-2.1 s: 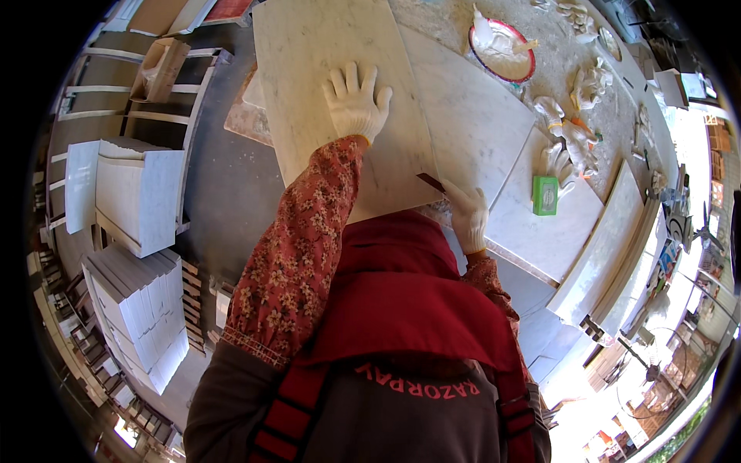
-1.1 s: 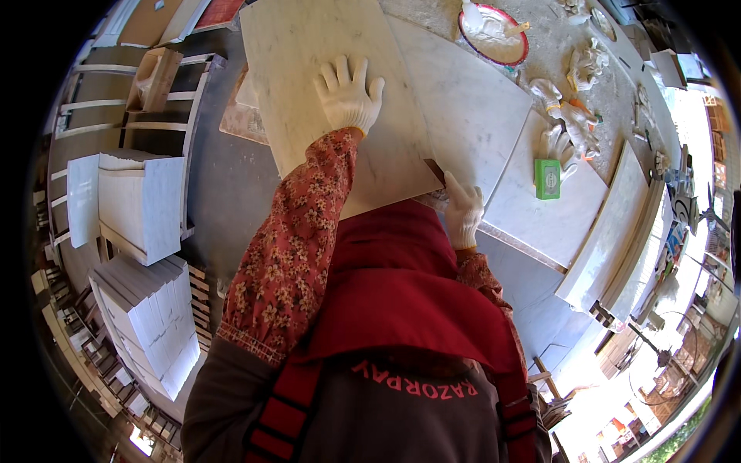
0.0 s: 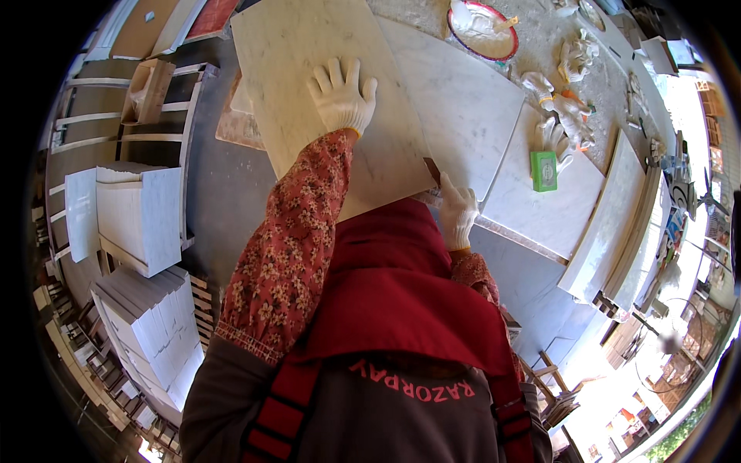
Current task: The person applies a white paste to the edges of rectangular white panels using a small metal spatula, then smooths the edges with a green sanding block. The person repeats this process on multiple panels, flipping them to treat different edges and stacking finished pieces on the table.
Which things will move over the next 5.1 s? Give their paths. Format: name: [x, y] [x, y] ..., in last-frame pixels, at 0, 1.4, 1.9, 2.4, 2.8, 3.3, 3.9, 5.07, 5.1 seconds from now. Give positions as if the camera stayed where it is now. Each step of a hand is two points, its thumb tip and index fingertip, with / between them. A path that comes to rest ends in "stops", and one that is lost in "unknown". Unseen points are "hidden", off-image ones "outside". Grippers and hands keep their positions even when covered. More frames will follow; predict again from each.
small metal spatula: [435, 175] [489, 235] [431, 170] [431, 178] [429, 201] [406, 189] [442, 180] [439, 237] [441, 242]
left hand: [371, 80]/[353, 64] [369, 80]/[353, 65] [371, 81]/[353, 66] [371, 80]/[354, 65] [372, 81]/[355, 65] [410, 207]/[416, 210] [226, 215]/[204, 185] [360, 230]/[370, 200] [367, 229]/[378, 200]
right hand: [450, 192]/[443, 174] [491, 240]/[483, 247] [450, 183]/[446, 171] [448, 188]/[443, 175] [435, 210]/[442, 191] [412, 216]/[435, 183] [450, 195]/[450, 182] [442, 251]/[442, 240] [444, 257]/[444, 246]

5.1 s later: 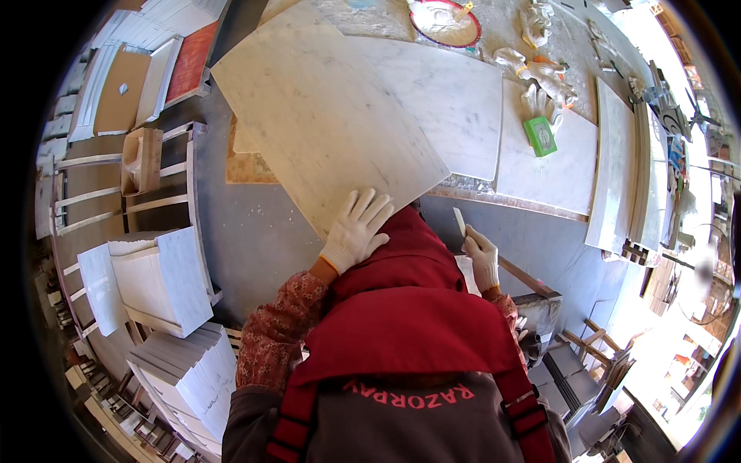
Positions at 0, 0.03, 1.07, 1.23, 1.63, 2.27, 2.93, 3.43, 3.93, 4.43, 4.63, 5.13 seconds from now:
white marble panel: [324, 118] [324, 117] [318, 115] [316, 110] [322, 102] [315, 109] [306, 125] stops
small metal spatula: [462, 225] [464, 230] [476, 113] [475, 61] [455, 36] stops
green sanding block: [540, 137] [540, 137] [540, 137] [540, 137] [540, 137] [518, 154] [402, 228] [395, 197] [402, 246] [401, 241] [325, 245] [401, 236]
left hand: [386, 236]/[388, 205] [392, 234]/[396, 203] [419, 220]/[432, 201] [401, 211]/[411, 191] [386, 219]/[397, 201] [350, 239]/[369, 224] [328, 233]/[343, 214] [340, 241]/[348, 204] [349, 180]/[361, 141] stops
right hand: [468, 238]/[465, 228] [471, 243]/[469, 233] [489, 129]/[487, 118] [484, 73]/[482, 65] [454, 49]/[465, 35] [505, 169]/[532, 146] [398, 233]/[408, 208] [391, 208]/[403, 185] [417, 240]/[434, 238] [400, 234]/[422, 238] [323, 240]/[349, 235] [391, 234]/[416, 233]

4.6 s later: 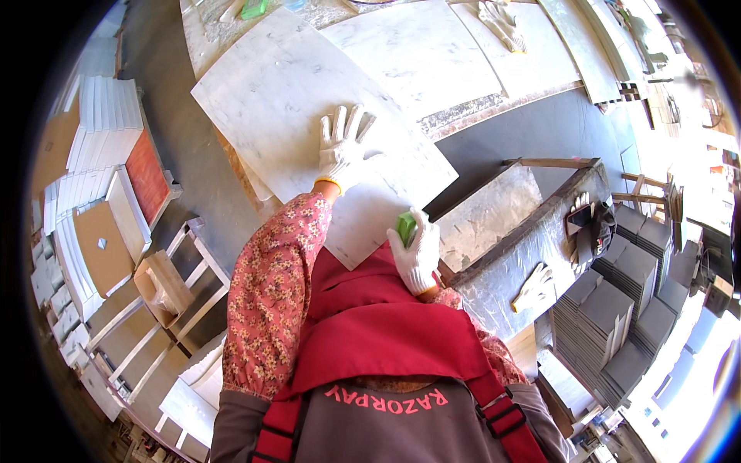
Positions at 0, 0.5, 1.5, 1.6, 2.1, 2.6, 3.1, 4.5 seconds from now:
white marble panel: [318, 127] [319, 129] [307, 126] [312, 128] [299, 150] [297, 147] [317, 149] [339, 147]
green sanding block: [406, 227] [465, 178] [434, 159] [427, 161] [378, 249] [306, 198] [472, 32] [483, 20]
left hand: [388, 156]/[375, 116] [385, 159]/[372, 117] [376, 201]/[361, 175] [358, 220]/[330, 201] [292, 279]/[289, 288] [252, 270]/[263, 261] [229, 254]/[240, 251] [311, 290]/[331, 278]
right hand: [399, 225]/[420, 206] [453, 184]/[472, 171] [424, 157]/[427, 145] [414, 159]/[424, 146] [364, 255]/[375, 227] [298, 196]/[292, 193] [463, 23]/[464, 24] [365, 37]/[378, 34]

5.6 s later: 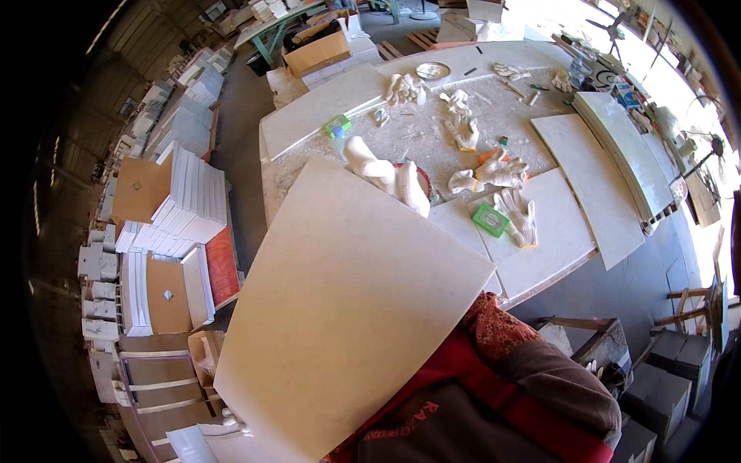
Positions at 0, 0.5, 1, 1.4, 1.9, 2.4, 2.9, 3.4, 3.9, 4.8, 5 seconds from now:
white marble panel: [342, 307] [329, 301] [302, 333] [312, 316] [303, 321] [240, 296] [214, 325] [225, 324] [255, 297] [382, 311] [390, 308]
left hand: [214, 370]/[215, 352] [209, 358]/[208, 345] [210, 360]/[213, 361] [197, 327]/[200, 331] [251, 390]/[248, 358] [218, 392]/[212, 357] [154, 403]/[155, 373] [114, 301]/[132, 294] [159, 221]/[174, 236] [371, 222]/[359, 227] [389, 217]/[376, 223]
right hand: [438, 233]/[412, 234] [395, 190]/[368, 177] [482, 231]/[481, 194] [458, 232]/[455, 204] [448, 225]/[444, 203] [443, 213]/[438, 197] [434, 239]/[430, 234] [317, 311]/[317, 310] [349, 267]/[335, 276] [450, 309]/[435, 311] [456, 300]/[439, 306]

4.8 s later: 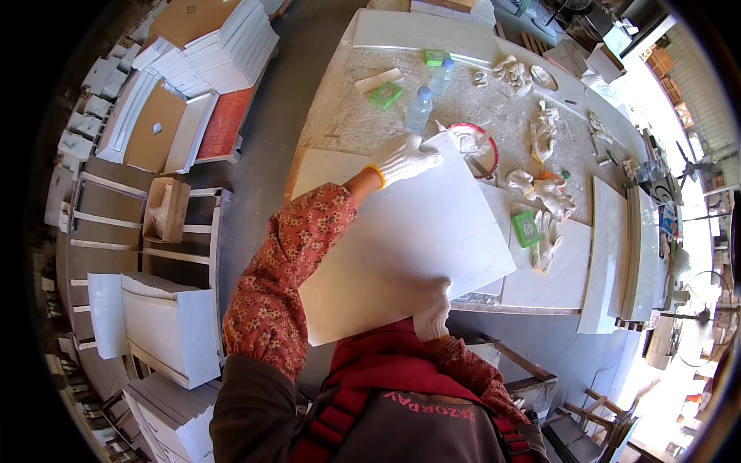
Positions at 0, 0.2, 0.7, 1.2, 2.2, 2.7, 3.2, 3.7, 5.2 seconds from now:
white marble panel: [388, 249] [395, 250] [422, 240] [420, 244] [424, 252] stops
small metal spatula: [479, 169] [479, 169] [479, 169] [479, 169] [474, 158] [483, 158] [485, 166] [482, 159] [487, 143]
left hand: [436, 160]/[417, 157] [450, 166]/[431, 164] [452, 166]/[434, 167] [454, 172]/[438, 172] [454, 183]/[443, 188] stops
right hand: [447, 282]/[430, 276] [455, 277]/[435, 273] [467, 274]/[452, 295] [489, 170]/[491, 169] [479, 161]/[477, 160] [490, 167]/[485, 164] [493, 179]/[489, 175] [490, 179]/[488, 172] [444, 144]/[442, 136]

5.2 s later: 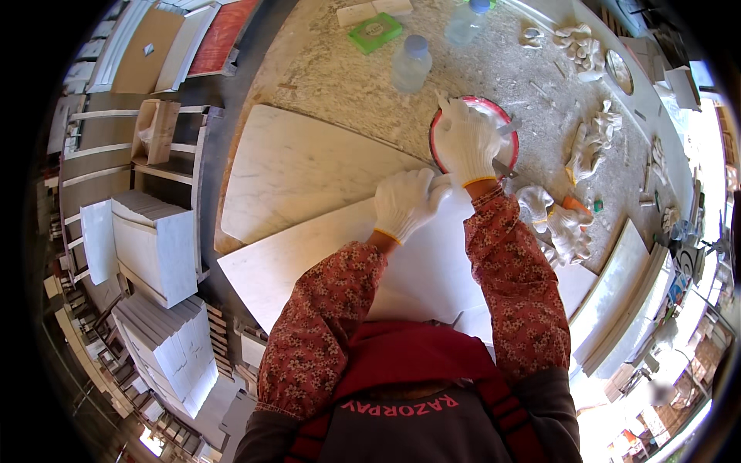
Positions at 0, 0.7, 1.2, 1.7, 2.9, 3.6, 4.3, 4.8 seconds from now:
white marble panel: [370, 262] [374, 259] [375, 258] [374, 259] [373, 264] [373, 284] [369, 307] [364, 322]
small metal spatula: [505, 170] [505, 170] [505, 170] [505, 170] [492, 164] [487, 162] [518, 310] [480, 383]
small white glue bottle with nozzle: [446, 109] [488, 166] [476, 185] [475, 185] [461, 112] stops
left hand: [446, 187]/[426, 186] [449, 188]/[429, 185] [447, 188]/[429, 182] [448, 188]/[429, 185] [454, 203]/[418, 189] [455, 240]/[413, 223] [429, 271]/[389, 254] [434, 295]/[387, 282]
right hand: [448, 120]/[449, 107] [495, 191]/[500, 175] [483, 200]/[491, 186] [481, 200]/[489, 185] [500, 160]/[504, 158] [496, 155]/[498, 149] [529, 251]/[521, 234] [513, 304]/[513, 288]

